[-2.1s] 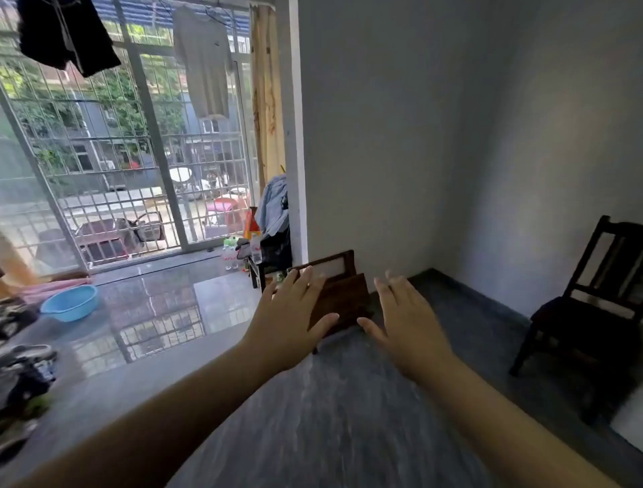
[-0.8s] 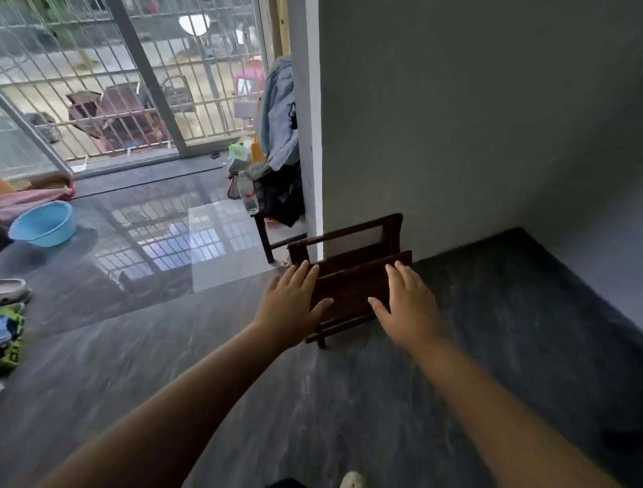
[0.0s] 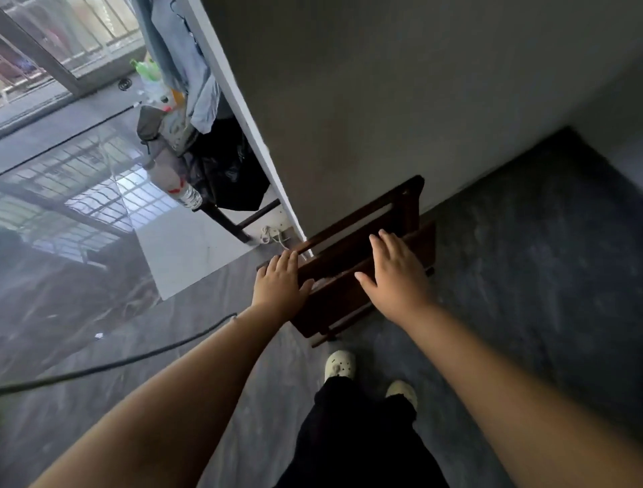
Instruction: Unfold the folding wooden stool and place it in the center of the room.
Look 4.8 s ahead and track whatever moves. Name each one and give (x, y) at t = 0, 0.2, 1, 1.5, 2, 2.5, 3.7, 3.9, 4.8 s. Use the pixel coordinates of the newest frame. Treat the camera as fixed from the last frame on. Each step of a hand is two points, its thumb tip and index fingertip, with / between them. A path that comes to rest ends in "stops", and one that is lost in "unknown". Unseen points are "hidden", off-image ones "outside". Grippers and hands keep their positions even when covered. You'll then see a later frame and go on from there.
folding wooden stool: (347, 260) (347, 260) (351, 257) (354, 283) (401, 304) (410, 398) outside outside outside
left hand: (312, 277)/(294, 247) (310, 261)/(292, 238) (302, 256)/(300, 248) (318, 296)/(319, 291) (358, 354)/(360, 339) outside outside outside outside
right hand: (357, 270)/(375, 232) (360, 255)/(375, 223) (356, 267)/(366, 241) (359, 278)/(356, 249) (404, 321)/(394, 302) outside/(420, 473) outside outside outside

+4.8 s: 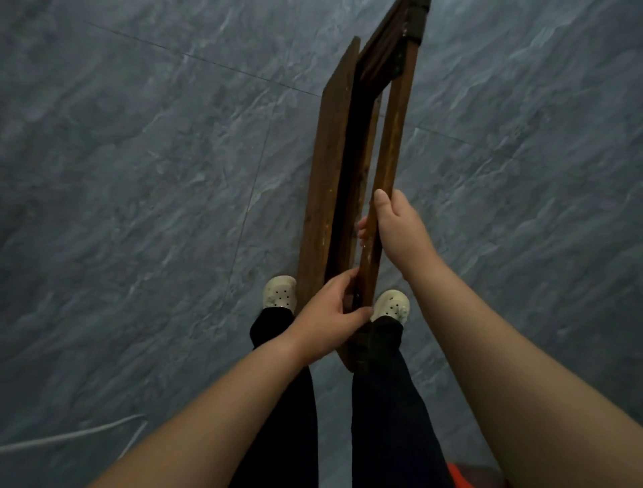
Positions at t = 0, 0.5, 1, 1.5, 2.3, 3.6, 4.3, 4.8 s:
folding wooden stool: (354, 186) (338, 192) (338, 197) (317, 203) (198, 199) (231, 200) (341, 214) (369, 224)
left hand: (375, 304)/(360, 262) (331, 293)/(343, 274) (306, 251)/(331, 236) (294, 237)/(299, 237) (217, 245)/(174, 238) (220, 237)/(175, 234) (275, 250)/(226, 246) (292, 252)/(240, 249)
right hand: (379, 190)/(368, 201) (344, 199)/(342, 217) (344, 201)/(338, 215) (344, 202)/(340, 220) (325, 197)/(303, 216) (379, 242)/(372, 240) (452, 270)/(493, 267) (482, 286)/(504, 283)

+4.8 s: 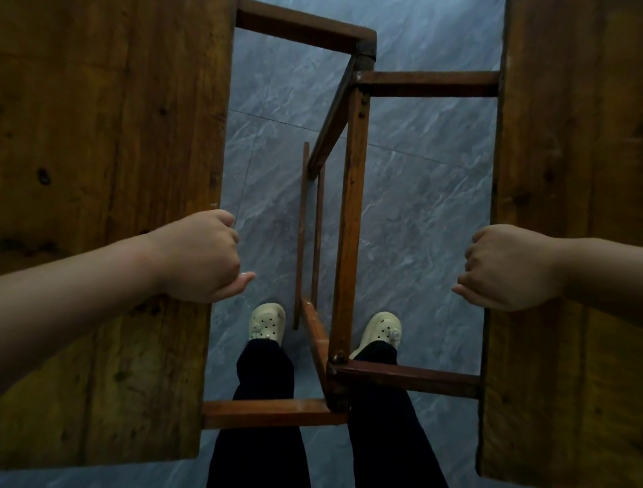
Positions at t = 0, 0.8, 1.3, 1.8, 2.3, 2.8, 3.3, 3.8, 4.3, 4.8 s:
folding wooden stool: (337, 236) (325, 221) (312, 220) (320, 218) (323, 219) (345, 223) (341, 227) (354, 206) (355, 159) (354, 166)
left hand: (258, 270)/(205, 269) (292, 274)/(246, 270) (286, 268)/(243, 269) (294, 261)/(253, 257) (291, 256)/(254, 255) (313, 263)/(267, 255) (338, 267)/(299, 259) (346, 254)/(312, 251) (348, 213)/(314, 208) (326, 231)/(316, 214)
right hand: (456, 293)/(481, 291) (412, 272)/(458, 266) (384, 255)/(430, 255) (371, 265)/(411, 269) (375, 262)/(416, 266) (368, 270)/(413, 276) (350, 263)/(386, 268) (358, 249)/(392, 256) (351, 203)/(375, 213) (368, 222)/(373, 213)

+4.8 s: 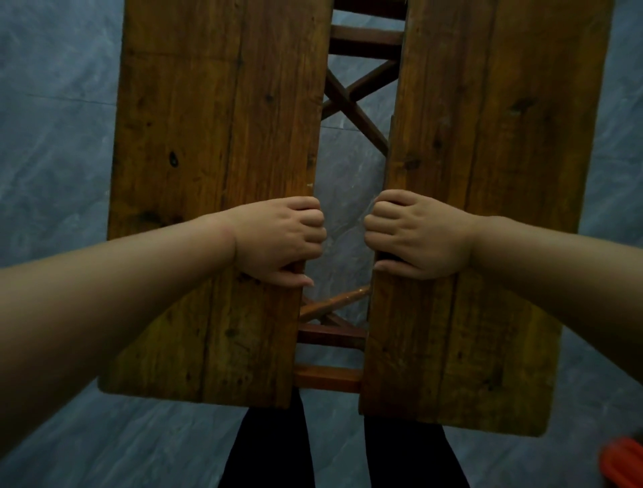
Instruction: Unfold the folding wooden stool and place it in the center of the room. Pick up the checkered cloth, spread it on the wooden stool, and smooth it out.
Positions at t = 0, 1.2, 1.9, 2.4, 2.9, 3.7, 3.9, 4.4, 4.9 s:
folding wooden stool: (344, 191) (341, 202) (346, 230) (356, 229) (344, 251) stops
left hand: (318, 278)/(306, 252) (298, 289)/(273, 218) (276, 304)/(208, 241) (283, 295)/(218, 235) (250, 288)/(219, 180) unknown
right hand: (370, 261)/(375, 241) (382, 280)/(387, 223) (406, 297)/(486, 277) (418, 281)/(498, 255) (428, 312)/(490, 219) unknown

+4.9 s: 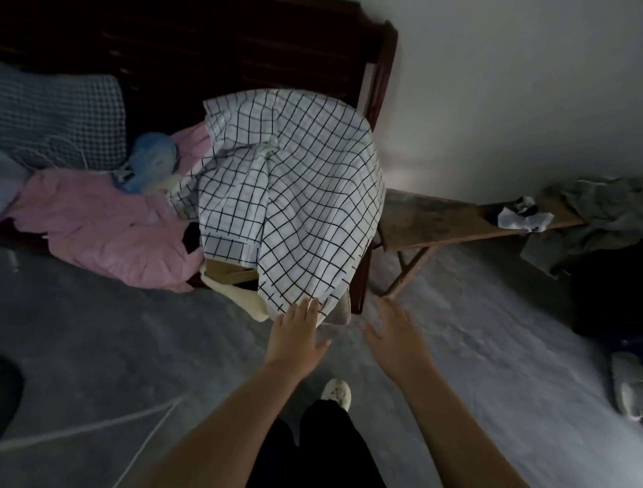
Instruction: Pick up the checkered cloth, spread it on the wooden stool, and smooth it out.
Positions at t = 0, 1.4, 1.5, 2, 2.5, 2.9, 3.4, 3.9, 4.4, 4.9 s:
white checkered cloth: (289, 196) (264, 169) (259, 167) (254, 198) (248, 259) (206, 369) outside outside outside outside
left hand: (333, 333)/(314, 289) (227, 261)/(239, 255) (213, 256)/(225, 248) (159, 299)/(178, 278) (45, 473)/(87, 427) outside unknown
right hand: (361, 318)/(377, 293) (317, 248)/(330, 204) (305, 244)/(320, 202) (315, 269)/(326, 237) (381, 345)/(372, 336) outside outside unknown

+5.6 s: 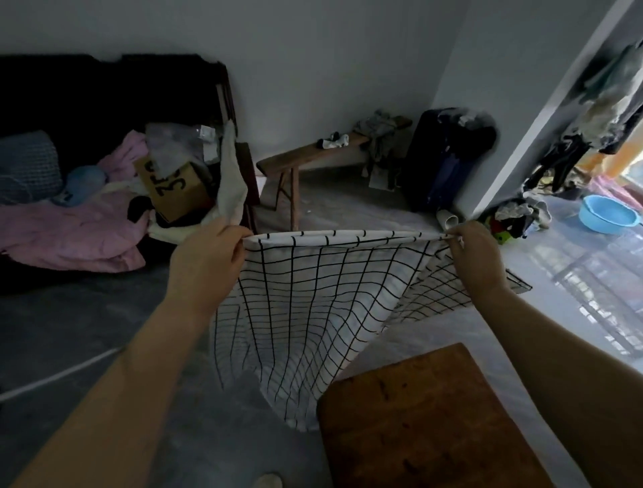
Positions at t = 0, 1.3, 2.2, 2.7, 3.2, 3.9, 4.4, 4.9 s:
white checkered cloth: (321, 302) outside outside outside (447, 486) (442, 467) (448, 461) (462, 458)
left hand: (242, 240)/(246, 233) outside outside outside outside outside outside outside
right hand: (453, 235)/(449, 234) outside outside outside outside (511, 427)/(510, 416) (516, 424)/(529, 434) (561, 452)/(575, 465)

